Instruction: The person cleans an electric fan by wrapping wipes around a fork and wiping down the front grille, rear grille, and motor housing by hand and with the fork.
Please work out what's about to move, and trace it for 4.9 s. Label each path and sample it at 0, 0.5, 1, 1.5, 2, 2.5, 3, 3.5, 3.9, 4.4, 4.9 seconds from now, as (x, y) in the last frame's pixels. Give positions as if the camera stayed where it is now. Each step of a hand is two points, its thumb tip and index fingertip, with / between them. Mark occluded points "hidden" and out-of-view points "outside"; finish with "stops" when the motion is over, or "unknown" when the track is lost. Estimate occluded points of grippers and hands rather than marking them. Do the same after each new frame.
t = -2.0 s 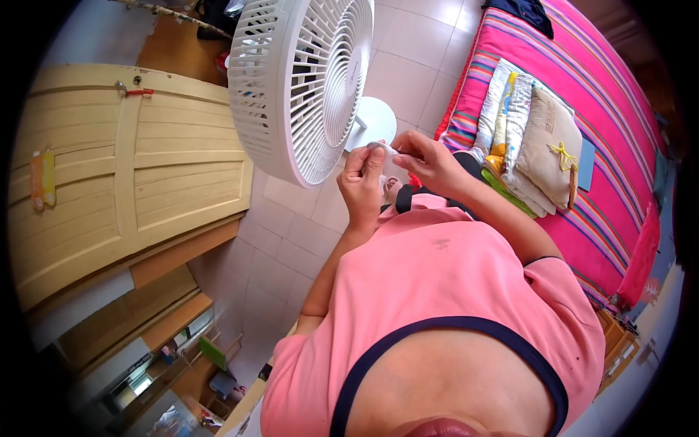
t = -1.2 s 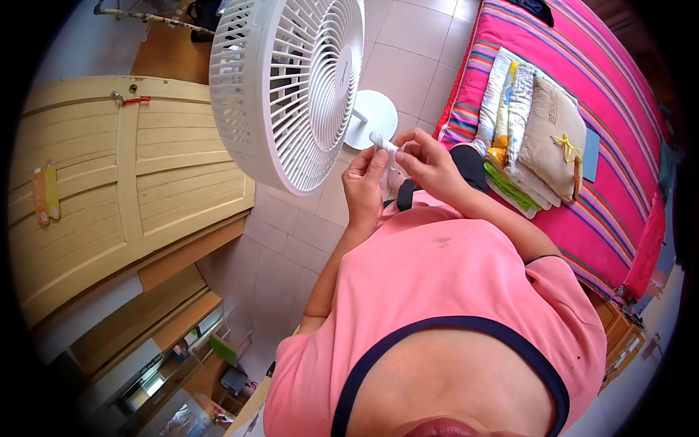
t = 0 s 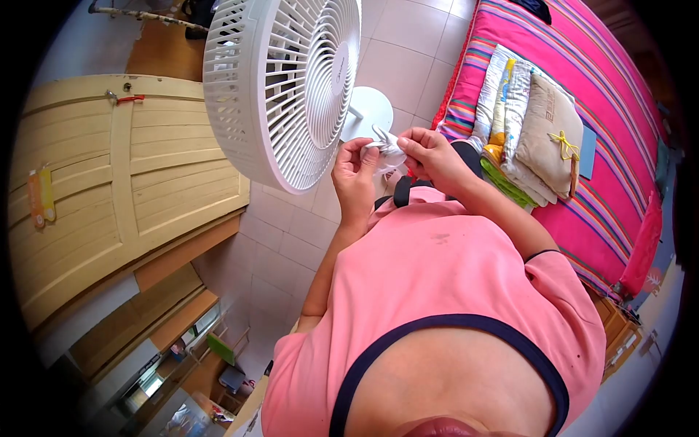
white wipe: (387, 151) (396, 140) (411, 143) (407, 159) (397, 148) (402, 162) (391, 148) (389, 149) (377, 142) (382, 148) (357, 158)
metal fork: (387, 135) (410, 125) (410, 127) hidden hidden hidden hidden (418, 161) hidden hidden hidden
left hand: (374, 148)/(366, 138) (379, 151)/(373, 137) (388, 136)/(401, 135) (395, 133)/(391, 129) (392, 133)/(391, 137) (372, 134)/(385, 137) (381, 137)/(384, 132) (377, 135)/(390, 132) (367, 132)/(372, 133) (376, 142)/(379, 147) (372, 168)/(372, 173)
right hand: (399, 138)/(397, 148) (419, 127)/(411, 131) (421, 129)/(410, 134) (425, 144)/(416, 148) (409, 142)/(409, 141) (409, 143)/(401, 161) (404, 129)/(394, 132) (397, 134)/(391, 157) (394, 137)/(397, 146) (401, 122)/(387, 121) (380, 166)/(367, 156)

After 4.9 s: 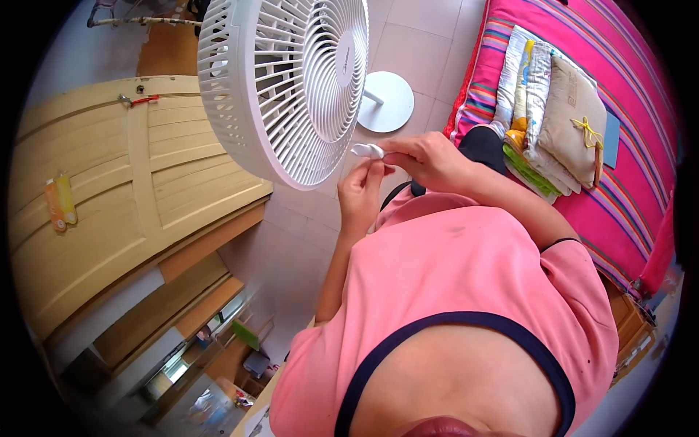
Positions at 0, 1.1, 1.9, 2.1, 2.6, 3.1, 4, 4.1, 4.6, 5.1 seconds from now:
white wipe: (368, 151) (332, 150) (334, 149) (358, 151) (338, 150) (340, 150) (350, 150) (345, 153) (338, 149) (359, 151)
metal fork: hidden (418, 182) (424, 180) (442, 187) (410, 179) (435, 184) (437, 189) (431, 191) (411, 182) (440, 189)
left hand: (384, 161)/(386, 165) (329, 162)/(261, 156) (333, 162)/(262, 156) (330, 165)/(264, 155) (334, 158)/(271, 149) (332, 163)/(268, 153) (333, 166)/(268, 154) (332, 166)/(268, 155) (334, 165)/(270, 152) (329, 168)/(267, 152)
right hand: (392, 159)/(378, 149) (341, 151)/(348, 165) (341, 146)/(348, 164) (372, 157)/(375, 170) (342, 148)/(348, 163) (355, 153)/(361, 168) (366, 153)/(367, 166) (359, 157)/(361, 168) (343, 150)/(349, 164) (369, 155)/(373, 168)

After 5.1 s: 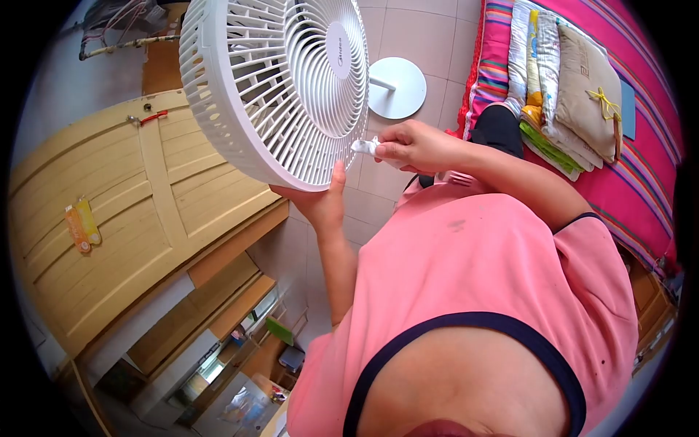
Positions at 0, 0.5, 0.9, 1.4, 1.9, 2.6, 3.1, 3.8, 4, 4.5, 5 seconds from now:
white wipe: (366, 146) (347, 145) (370, 142) (350, 143) (369, 139) (352, 139) (368, 136) (387, 120) (372, 129) (368, 127) (361, 136)
metal fork: (454, 178) (424, 167) (455, 173) (425, 166) (451, 167) (425, 162) (442, 160) (461, 156) hidden hidden hidden
left hand: (338, 166)/(274, 158) (343, 163)/(275, 157) (341, 163)/(275, 158) (340, 164)/(272, 156) (344, 165)/(272, 161) (346, 158)/(312, 145) stops
right hand: (376, 150)/(383, 162) (349, 145)/(355, 159) (379, 143)/(383, 154) (351, 143)/(358, 152) (379, 140)/(382, 150) (353, 139)/(362, 147) (379, 138)/(379, 143) (395, 123)/(396, 130) (380, 133)/(377, 135) (376, 132)/(377, 137) (370, 138)/(377, 145)

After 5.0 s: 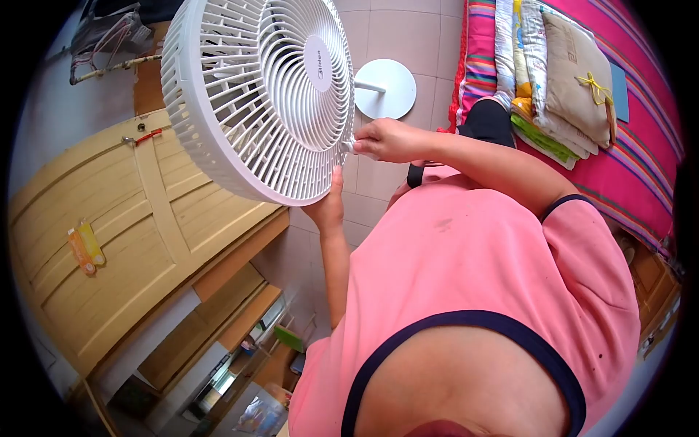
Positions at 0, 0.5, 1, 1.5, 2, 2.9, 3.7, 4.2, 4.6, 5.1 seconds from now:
white wipe: (348, 145) (365, 125) (359, 137) (352, 133) (353, 126) (350, 124) (361, 118) (350, 120) (370, 102) (352, 113)
metal fork: hidden hidden hidden (429, 118) (436, 117) (426, 113) (440, 111) (423, 107) (448, 102) (423, 111)
left hand: (338, 168)/(302, 157) (337, 169)/(304, 159) (349, 162)/(321, 151) (348, 160)/(318, 149) (350, 157)/(318, 148) (344, 163)/(312, 152) (345, 164)/(312, 153) (342, 166)/(309, 155) stops
right hand: (357, 146)/(365, 153) (371, 130)/(376, 134) (373, 140)/(368, 133) (382, 135)/(365, 131) (381, 130)/(363, 128) (374, 128)/(359, 126) (385, 121)/(370, 117) (374, 125)/(363, 122) (386, 107)/(378, 101) (370, 121)/(367, 119)

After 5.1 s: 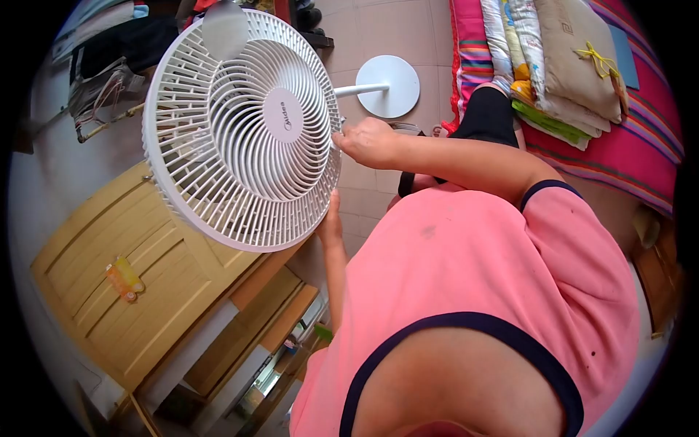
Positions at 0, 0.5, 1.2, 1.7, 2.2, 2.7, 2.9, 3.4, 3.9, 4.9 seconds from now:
white wipe: (334, 142) (355, 107) (387, 186) (427, 262) (394, 269) (278, 254) (256, 252) (193, 237) (196, 239) (174, 170)
metal fork: (404, 127) hidden hidden hidden hidden hidden hidden (163, 245) (148, 230) (214, 222)
left hand: (335, 192)/(308, 183) (341, 190)/(318, 181) (397, 186)/(396, 178) (416, 263)/(422, 249) (388, 267)/(396, 258) (276, 262)/(272, 248) (254, 257)/(244, 241) (196, 233)/(181, 238) (197, 231)/(183, 239) (181, 181)/(181, 173)
right hand: (352, 147)/(350, 144) (368, 113)/(362, 102) (406, 192)/(390, 170) (430, 269)/(443, 258) (392, 280)/(397, 265) (295, 261)/(287, 256) (280, 271)/(270, 259) (241, 238)/(205, 236) (243, 239)/(210, 234) (239, 242)/(222, 221)

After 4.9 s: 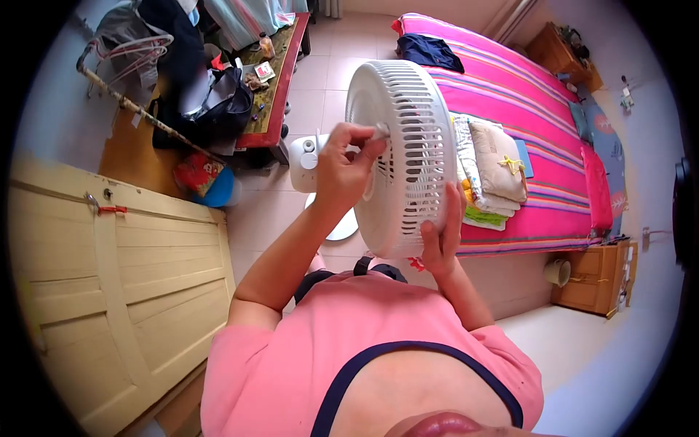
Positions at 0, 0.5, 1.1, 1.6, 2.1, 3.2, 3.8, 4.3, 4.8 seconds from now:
white wipe: (380, 132) (380, 172) (365, 197) (369, 176) (377, 170) hidden hidden hidden hidden
metal fork: (348, 223) (353, 241) (346, 248) (342, 254) (343, 246) (365, 229) (364, 225) (370, 212) (373, 202)
left hand: (380, 146)/(373, 141) (379, 180)/(370, 176) (366, 202)/(362, 198) (371, 181)/(367, 175) (374, 174)/(368, 174) (374, 133)/(368, 140) (369, 134)/(364, 138) (371, 118)/(366, 123) (370, 103)/(366, 108)
right hand: (426, 223)/(446, 185) (432, 221)/(456, 184) (424, 223)/(457, 185) (422, 226)/(457, 190) (418, 230)/(453, 189) (420, 230)/(456, 192) (419, 233)/(456, 196) (419, 235)/(453, 195) (416, 236)/(445, 194)

